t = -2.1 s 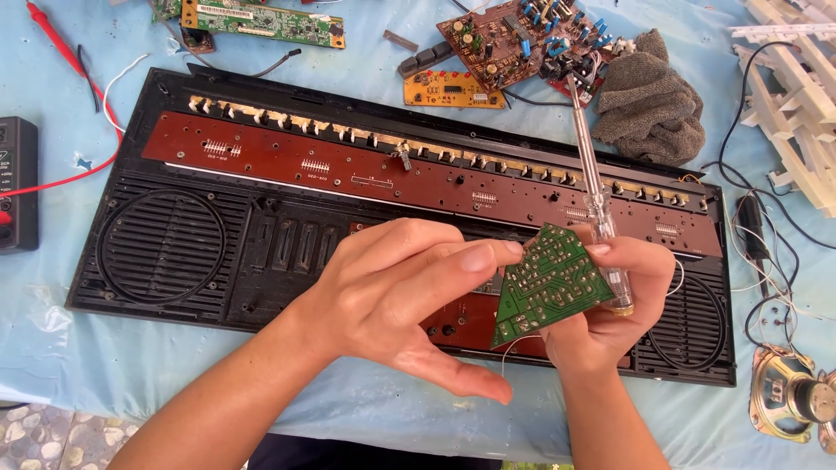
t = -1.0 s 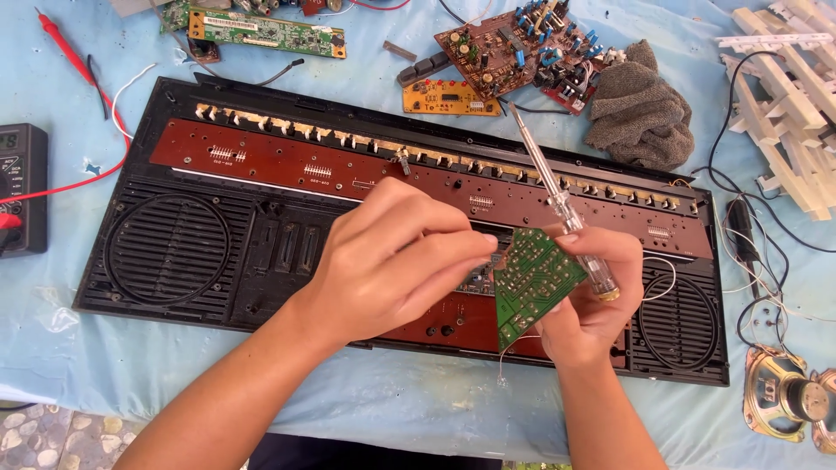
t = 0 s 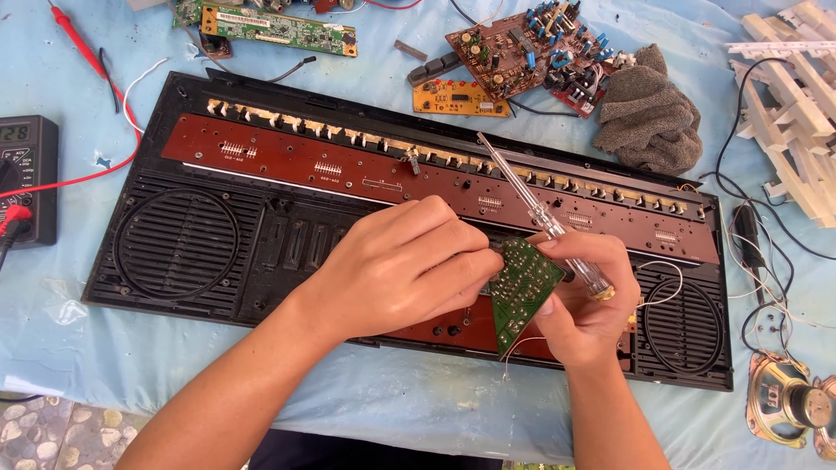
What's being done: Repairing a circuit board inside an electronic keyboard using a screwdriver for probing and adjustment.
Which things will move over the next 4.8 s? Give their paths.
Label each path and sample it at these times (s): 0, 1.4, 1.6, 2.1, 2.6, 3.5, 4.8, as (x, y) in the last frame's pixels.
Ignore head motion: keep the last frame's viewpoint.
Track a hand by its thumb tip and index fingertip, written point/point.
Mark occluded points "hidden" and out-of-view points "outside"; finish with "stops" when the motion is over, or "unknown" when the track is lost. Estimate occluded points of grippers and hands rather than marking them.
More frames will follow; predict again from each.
small green and brown circuit board: (521, 289) (536, 289) (537, 288) (545, 289) (551, 291) (529, 293) (504, 284)
clear-handled tester screwdriver: (543, 218) (557, 216) (558, 215) (563, 214) (568, 214) (550, 219) (544, 224)
left hand: (489, 254)/(481, 261) (507, 281)/(499, 266) (508, 282)/(493, 272) (509, 281)/(507, 267) (516, 297)/(508, 258) (491, 262)/(490, 264) (478, 254)/(471, 260)
right hand: (544, 292)/(554, 249) (557, 289)/(569, 251) (558, 289)/(572, 251) (563, 287)/(578, 253) (574, 290)/(587, 254) (551, 293)/(562, 253) (524, 292)/(540, 257)

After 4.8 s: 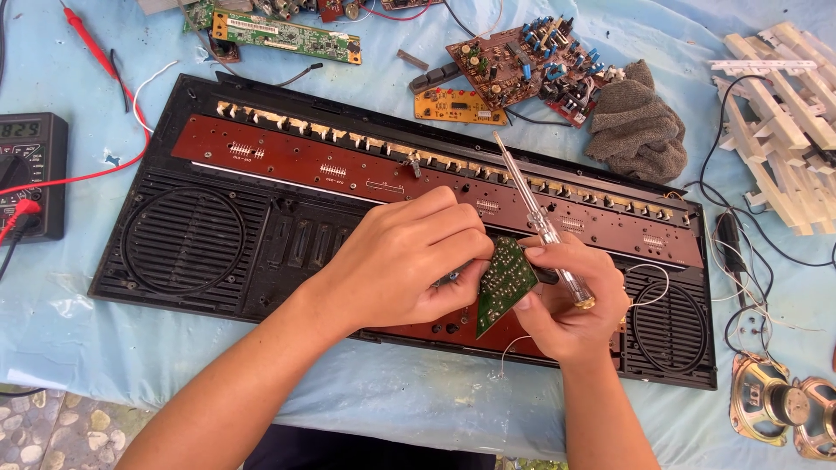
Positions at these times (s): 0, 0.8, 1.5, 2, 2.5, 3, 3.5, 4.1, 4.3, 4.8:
small green and brown circuit board: (504, 281) (482, 271) (507, 270) (497, 267) (503, 259) (502, 257) (515, 244) (540, 224) (541, 219) (563, 215)
clear-handled tester screwdriver: (542, 225) (526, 218) (542, 212) (535, 208) (546, 204) (531, 204) (557, 195) (590, 188) (594, 183) (626, 184)
left hand: (480, 251)/(474, 257) (463, 247)/(450, 260) (481, 250)/(479, 243) (472, 245)/(464, 243) (467, 226)/(472, 232) (474, 235)/(460, 242) (454, 239)/(446, 241) (473, 269)/(465, 283) (488, 270)/(473, 294) (521, 272)/(501, 287)
right hand: (522, 289)/(538, 256) (504, 282)/(513, 261) (527, 274)/(543, 241) (516, 273)/(533, 244) (526, 261)/(540, 238) (521, 256)/(529, 227) (534, 249)/(550, 220) (556, 229)/(576, 199) (558, 227)/(578, 199) (582, 222)/(604, 195)

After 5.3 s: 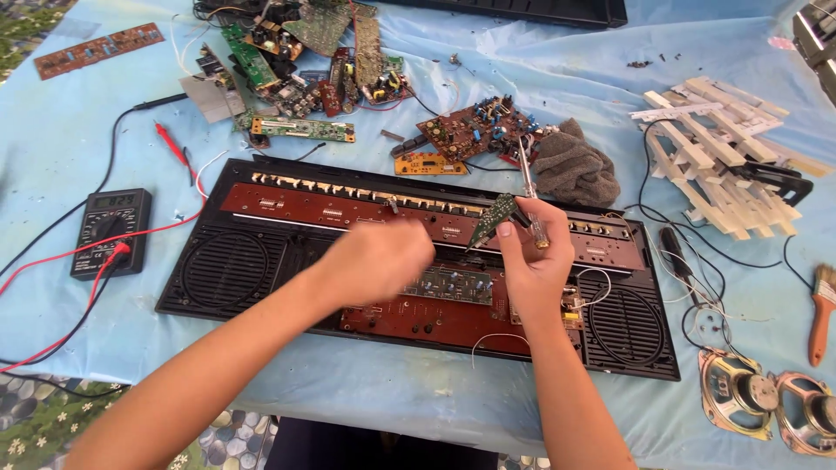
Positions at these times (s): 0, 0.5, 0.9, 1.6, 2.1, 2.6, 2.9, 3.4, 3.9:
small green and brown circuit board: (495, 219) (495, 219) (489, 222) (498, 246) (485, 247) (485, 251) (483, 250) (481, 248) (477, 254)
clear-handled tester screwdriver: (530, 193) (531, 194) (526, 197) (514, 200) (504, 206) (502, 207) (503, 208) (496, 210) (488, 216)
left hand: (426, 251)/(407, 266) (423, 371)/(398, 338) (410, 263)/(403, 265) (440, 260)/(425, 192) (458, 286)/(443, 257) (466, 294)/(445, 245) (461, 308)/(454, 293) (459, 293)/(455, 267) (472, 343)/(477, 271)
right hand: (510, 224)/(524, 203) (508, 224)/(522, 203) (504, 227)/(518, 206) (510, 250)/(523, 228) (503, 264)/(517, 241) (502, 264)/(515, 241) (502, 263)/(515, 240) (500, 262)/(507, 240) (495, 266)/(500, 246)

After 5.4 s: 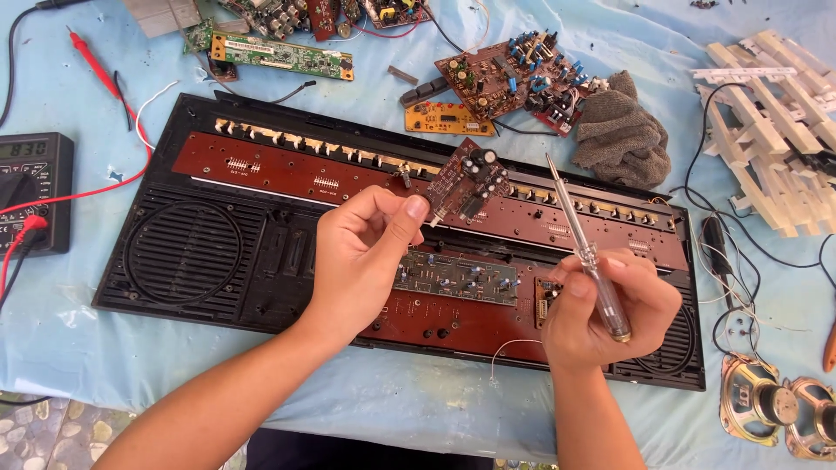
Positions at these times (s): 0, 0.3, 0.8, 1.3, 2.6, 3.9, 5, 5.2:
small green and brown circuit board: (465, 183) (453, 170) (452, 166) (459, 174) (464, 189) (460, 193) (481, 226) (458, 266)
clear-handled tester screwdriver: (585, 253) (554, 262) (542, 234) (542, 220) (524, 227) (516, 235) (637, 236) (578, 234)
left hand: (419, 202)/(422, 230) (407, 192)/(412, 221) (409, 194)/(410, 219) (420, 200)/(418, 224) (432, 216)/(417, 232) (433, 221)/(420, 233) (436, 212)/(437, 232) (434, 218)/(431, 247)
right hand: (582, 277)/(609, 268) (563, 283)/(581, 274) (546, 242)/(569, 231) (545, 224)/(555, 217) (536, 232)/(542, 226) (511, 236)/(526, 228) (629, 253)/(653, 223) (580, 241)/(580, 216)

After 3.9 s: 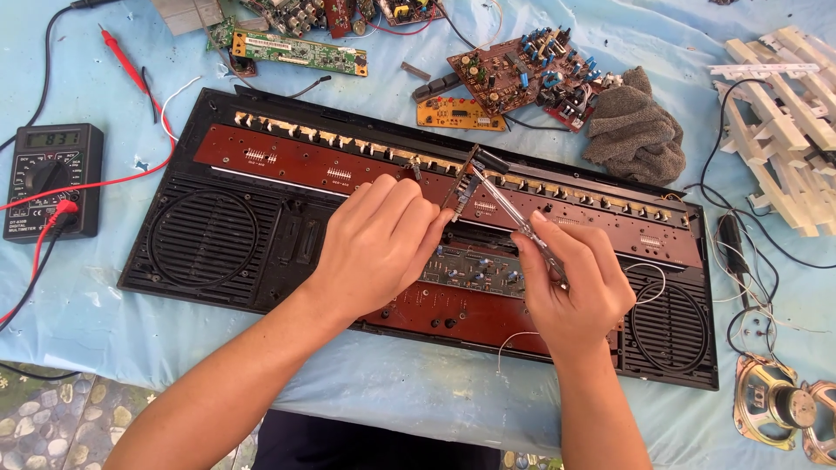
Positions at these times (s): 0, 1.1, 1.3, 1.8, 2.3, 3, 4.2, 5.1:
small green and brown circuit board: (468, 181) (487, 213) (464, 251) (438, 269) (476, 216) (453, 184) (450, 193) (458, 205)
clear-handled tester screwdriver: (522, 225) (643, 225) (584, 223) (496, 261) (541, 226) (520, 232) (521, 233) (559, 233)
left hand: (440, 209)/(428, 220) (443, 198)/(443, 219) (441, 204)/(437, 233) (426, 205)/(422, 237) (483, 254)/(473, 181) (431, 208)/(462, 176) (440, 233)/(466, 179) (440, 237)/(478, 191)
right hand: (518, 226)/(532, 218) (635, 242)/(660, 212) (586, 230)/(587, 206) (475, 273)/(477, 287) (513, 240)/(508, 262) (532, 236)/(532, 232) (529, 228)/(530, 237) (554, 236)/(571, 232)

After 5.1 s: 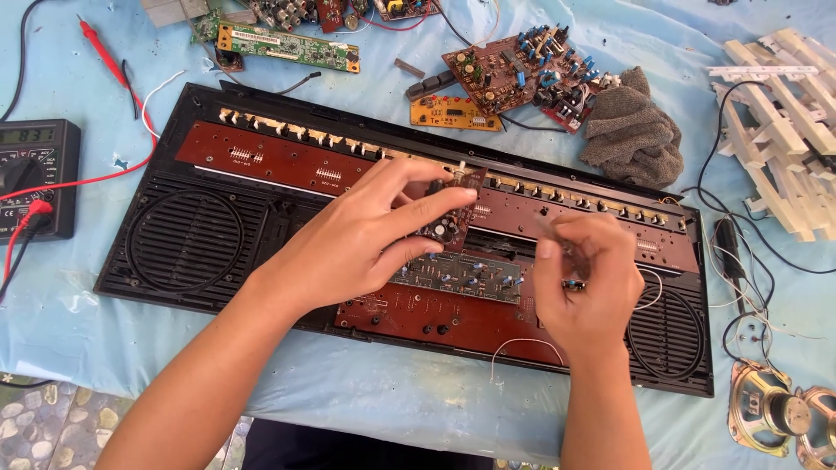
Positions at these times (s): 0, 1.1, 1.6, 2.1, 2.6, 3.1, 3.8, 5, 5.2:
small green and brown circuit board: (452, 209) (464, 241) (461, 234) (471, 228) (472, 232) (474, 232) (451, 201) stops
clear-handled tester screwdriver: (555, 238) (480, 296) (487, 292) (488, 280) (491, 272) (491, 283) (524, 231) stops
left hand: (432, 241)/(472, 195) (439, 274)/(478, 235) (439, 267)/(479, 226) (414, 246)/(486, 220) (439, 255)/(492, 219) (454, 266)/(495, 221) (441, 244)/(470, 195) (434, 235)/(474, 195) (436, 232)/(473, 192)
right hand: (551, 241)/(568, 237) (485, 256)/(481, 260) (485, 253)/(485, 250) (491, 252)/(486, 255) (496, 261)/(491, 260) (492, 252)/(487, 250) (528, 239)/(521, 225) (523, 233)/(516, 225) (530, 231)/(523, 225)

